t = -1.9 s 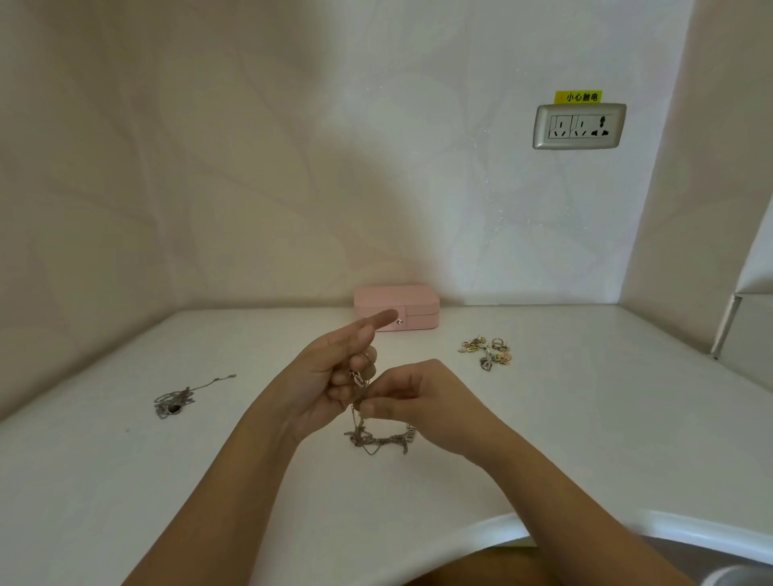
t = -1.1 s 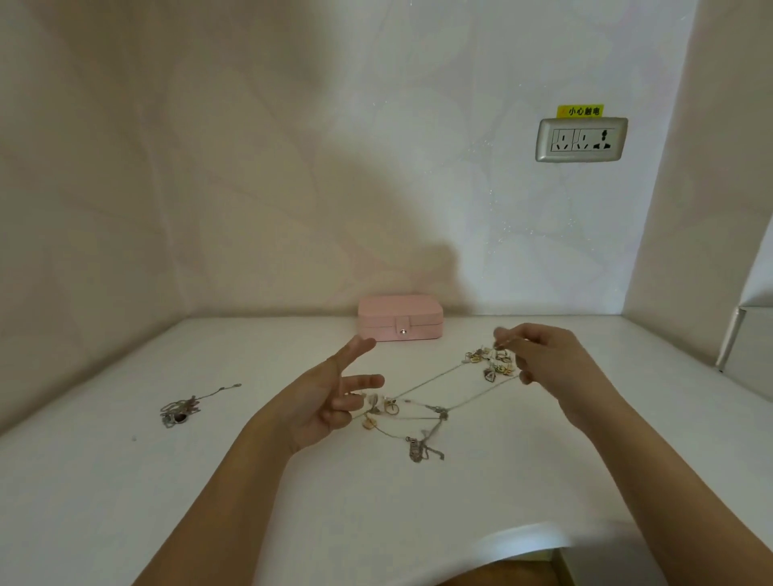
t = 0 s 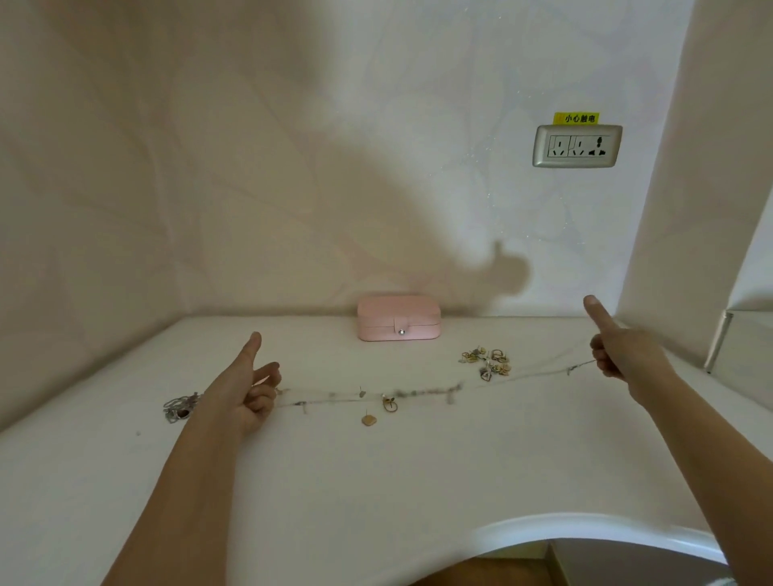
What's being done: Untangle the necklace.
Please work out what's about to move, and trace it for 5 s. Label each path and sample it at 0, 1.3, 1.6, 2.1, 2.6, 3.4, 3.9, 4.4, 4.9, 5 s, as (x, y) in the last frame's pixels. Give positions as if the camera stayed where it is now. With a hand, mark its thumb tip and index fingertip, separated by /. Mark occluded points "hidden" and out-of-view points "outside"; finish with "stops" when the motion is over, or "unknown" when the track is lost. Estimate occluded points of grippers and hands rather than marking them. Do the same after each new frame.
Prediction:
silver necklace with heart pendant: (507, 378) (485, 399) (478, 391) (538, 393) (528, 400) (453, 408) (448, 407) (505, 387) (445, 379) (469, 384)
rose-gold necklace with small charms: (362, 396) (330, 414) (341, 413) (365, 414) (308, 419) (390, 423) (345, 428) (341, 415) stops
thin chain necklace with bar pendant: (314, 401) (292, 419) (296, 409) (328, 417) (282, 419) (384, 426) (334, 429) (315, 435) hidden hidden
left hand: (266, 333)/(283, 364) (281, 380)/(230, 341) (235, 383)/(200, 357) (279, 397)/(280, 375) (436, 405)/(433, 377) (359, 357)/(385, 337) (328, 322)/(352, 335) (344, 352)/(348, 361) (452, 414)/(446, 421) (451, 424)/(440, 434)
right hand: (580, 297)/(592, 351) (431, 399)/(425, 399) (490, 397)/(508, 378) (485, 390)/(480, 389) (446, 378)/(441, 385) (456, 395)/(442, 402) (457, 395)/(450, 402) (487, 365)/(485, 381) (444, 365)/(452, 379) (468, 366)/(475, 380)

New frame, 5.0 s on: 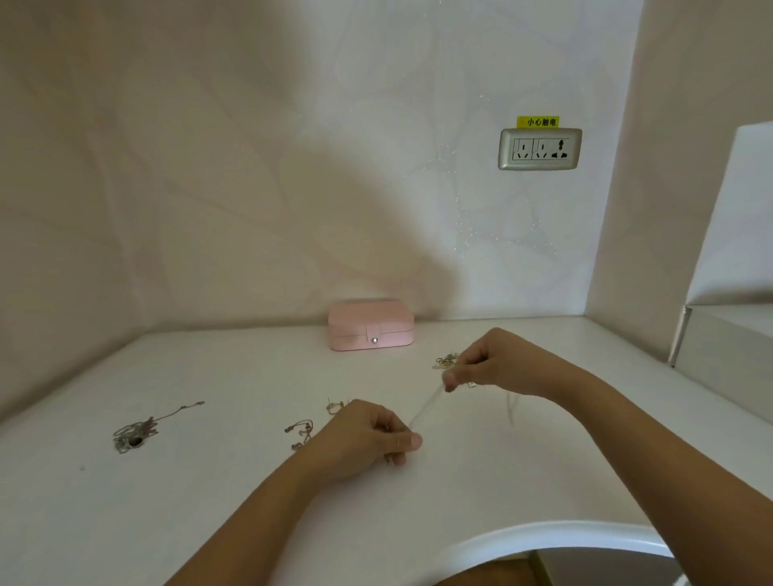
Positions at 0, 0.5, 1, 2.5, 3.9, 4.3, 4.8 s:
silver necklace with heart pendant: (437, 394) (495, 412) (518, 387) stops
rose-gold necklace with small charms: (301, 433) (301, 433) (307, 439) (344, 391) (322, 391) (335, 374) (374, 395)
thin chain necklace with bar pendant: hidden hidden (306, 453) (275, 407) (288, 440) (290, 443) (337, 451)
left hand: (422, 436)/(412, 446) (422, 439)/(414, 448) (343, 345)/(347, 375) (233, 360)/(231, 373) (320, 396)/(325, 378) (340, 410)/(343, 404) (366, 392)/(372, 384)
right hand: (438, 375)/(446, 389) (487, 394)/(489, 391) (342, 389)/(345, 400) (374, 387)/(381, 396) (327, 370)/(324, 384) (346, 337)/(332, 355) (345, 357)/(330, 356)

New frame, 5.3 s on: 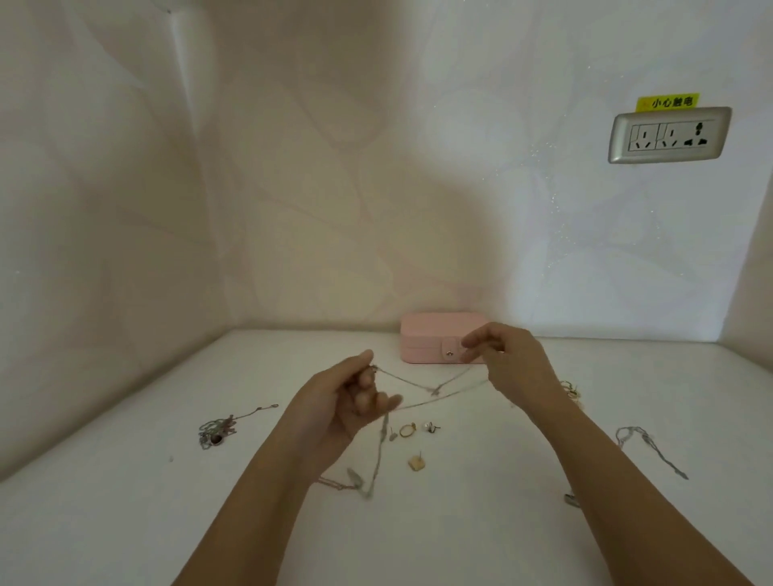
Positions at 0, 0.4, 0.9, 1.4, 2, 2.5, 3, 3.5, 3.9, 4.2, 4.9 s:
rose-gold necklace with small charms: (432, 390) (419, 381) (392, 383) (424, 401) (487, 430) (516, 432) (488, 401) (499, 443) (513, 444) (504, 450) (491, 442)
thin chain necklace with bar pendant: (365, 477) (360, 461) (332, 456) (364, 467) (418, 473) (439, 485) (394, 401) (346, 502) (342, 528) (441, 462) (341, 518)
left hand: (374, 354)/(367, 386) (342, 344)/(363, 328) (286, 327)/(316, 309) (357, 364)/(356, 363) (433, 440)/(431, 430) (412, 495)/(410, 502) (384, 393)/(365, 399) (394, 468)/(365, 471) (430, 475)/(423, 453) (432, 450)/(422, 464) (416, 405)/(423, 430)
right hand: (489, 352)/(464, 348) (456, 329)/(447, 352) (485, 310)/(492, 342) (494, 319)/(461, 294) (519, 348)/(518, 325) (561, 342)/(572, 306) (546, 318)/(559, 291) (550, 371)/(545, 379) (464, 421)/(467, 414) (451, 470)/(456, 462) (448, 416)/(443, 415)

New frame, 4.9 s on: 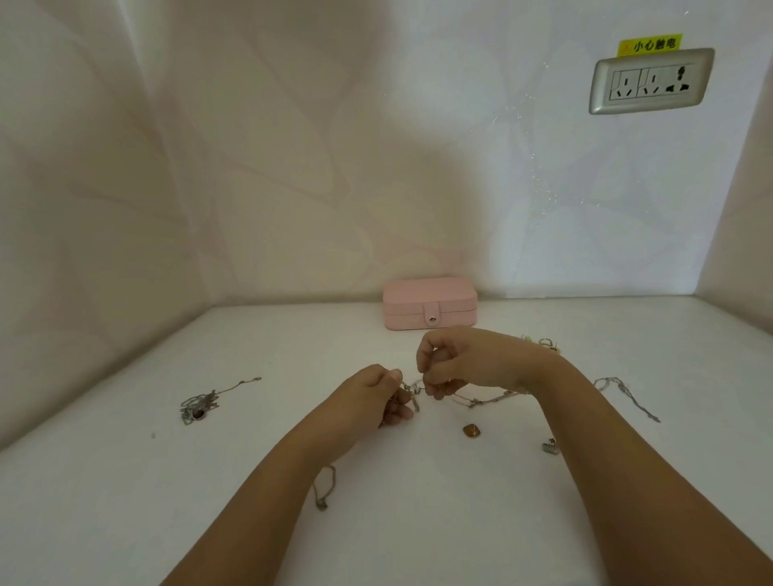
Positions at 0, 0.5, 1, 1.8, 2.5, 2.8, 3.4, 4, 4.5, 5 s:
rose-gold necklace with small charms: (471, 400) (492, 398) (481, 401) (464, 410) (436, 414) (424, 415) (386, 433) (415, 439) (422, 435) (420, 415)
thin chain necklace with bar pendant: (326, 481) (326, 475) (327, 467) (327, 451) (332, 449) (332, 451) (336, 449) (344, 431) (342, 433) (329, 356)
left hand: (397, 369)/(404, 392) (412, 378)/(411, 400) (401, 370)/(401, 374) (372, 332)/(374, 344) (381, 349)/(392, 344) (363, 351)/(385, 348) (371, 330)/(397, 325) (347, 291)/(403, 361) (346, 287)/(387, 350) (310, 280)/(332, 350)
right hand: (429, 378)/(423, 377) (417, 361)/(413, 372) (405, 361)/(405, 380) (409, 371)/(402, 378) (395, 359)/(388, 363) (398, 351)/(387, 364) (409, 319)/(420, 334) (408, 317)/(397, 335) (417, 307)/(405, 327) (429, 297)/(417, 315)

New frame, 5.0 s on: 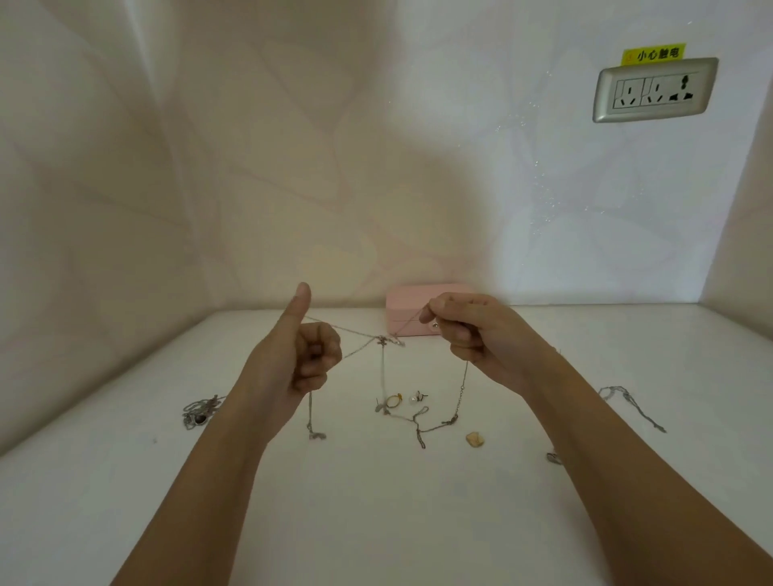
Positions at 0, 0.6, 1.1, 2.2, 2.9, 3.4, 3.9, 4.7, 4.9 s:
rose-gold necklace with small charms: (423, 423) (433, 424) (536, 371) (516, 354) (478, 351) (452, 338) (443, 408) (417, 423) (417, 423)
thin chain necklace with bar pendant: (332, 362) (323, 319) (308, 418) (320, 338) (313, 355) stops
necklace with black pendant: (202, 412) (202, 412) (202, 412) (202, 412) (202, 412) (202, 412) (202, 412) (207, 403) (225, 397)
silver chain necklace: (193, 413) (193, 413) (193, 413) (193, 413) (193, 413) (193, 413) (193, 413) (196, 409) (213, 407)
left hand: (314, 287)/(335, 356) (272, 279)/(386, 357) (262, 282)/(360, 357) (319, 278)/(326, 283) (489, 388)/(451, 311) (422, 374)/(427, 409) (422, 453)/(406, 495) (212, 402)/(200, 414) (234, 402)/(228, 415)
right hand: (432, 304)/(421, 322) (464, 306)/(457, 315) (527, 294)/(511, 296) (480, 278)/(460, 270) (432, 257)/(410, 240) (469, 223)/(452, 214) (474, 333)/(461, 340) (372, 342)/(378, 340) (344, 382)/(346, 387)

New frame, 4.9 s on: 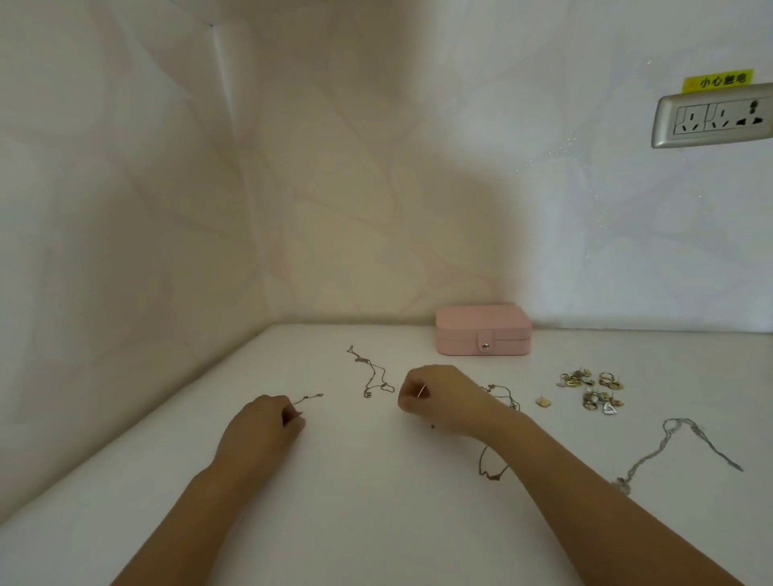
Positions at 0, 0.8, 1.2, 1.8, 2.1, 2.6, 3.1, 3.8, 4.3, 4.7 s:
necklace with black pendant: (297, 406) (386, 405) (342, 438) (301, 439) (301, 439) (298, 451) (272, 436) (330, 434) (385, 428) (413, 413)
silver chain necklace: (290, 414) (409, 463) (390, 435) (311, 496) (346, 507) (324, 499) stops
left hand: (300, 410)/(294, 422) (363, 371)/(382, 399) (333, 356)/(349, 381) (270, 433)/(261, 454) (346, 451)/(352, 421) (308, 473)/(302, 478) (307, 427)/(283, 436) (347, 489)/(308, 467) (354, 416)/(386, 408) (331, 343)/(340, 340)
right hand: (403, 398)/(404, 403) (392, 420)/(385, 420) (410, 456)/(404, 456) (365, 495)/(358, 499) (375, 488)/(368, 470) (384, 465)/(367, 466) (315, 414)/(294, 459) (343, 353)/(334, 357) (360, 381)/(349, 382) (381, 389)/(369, 379)

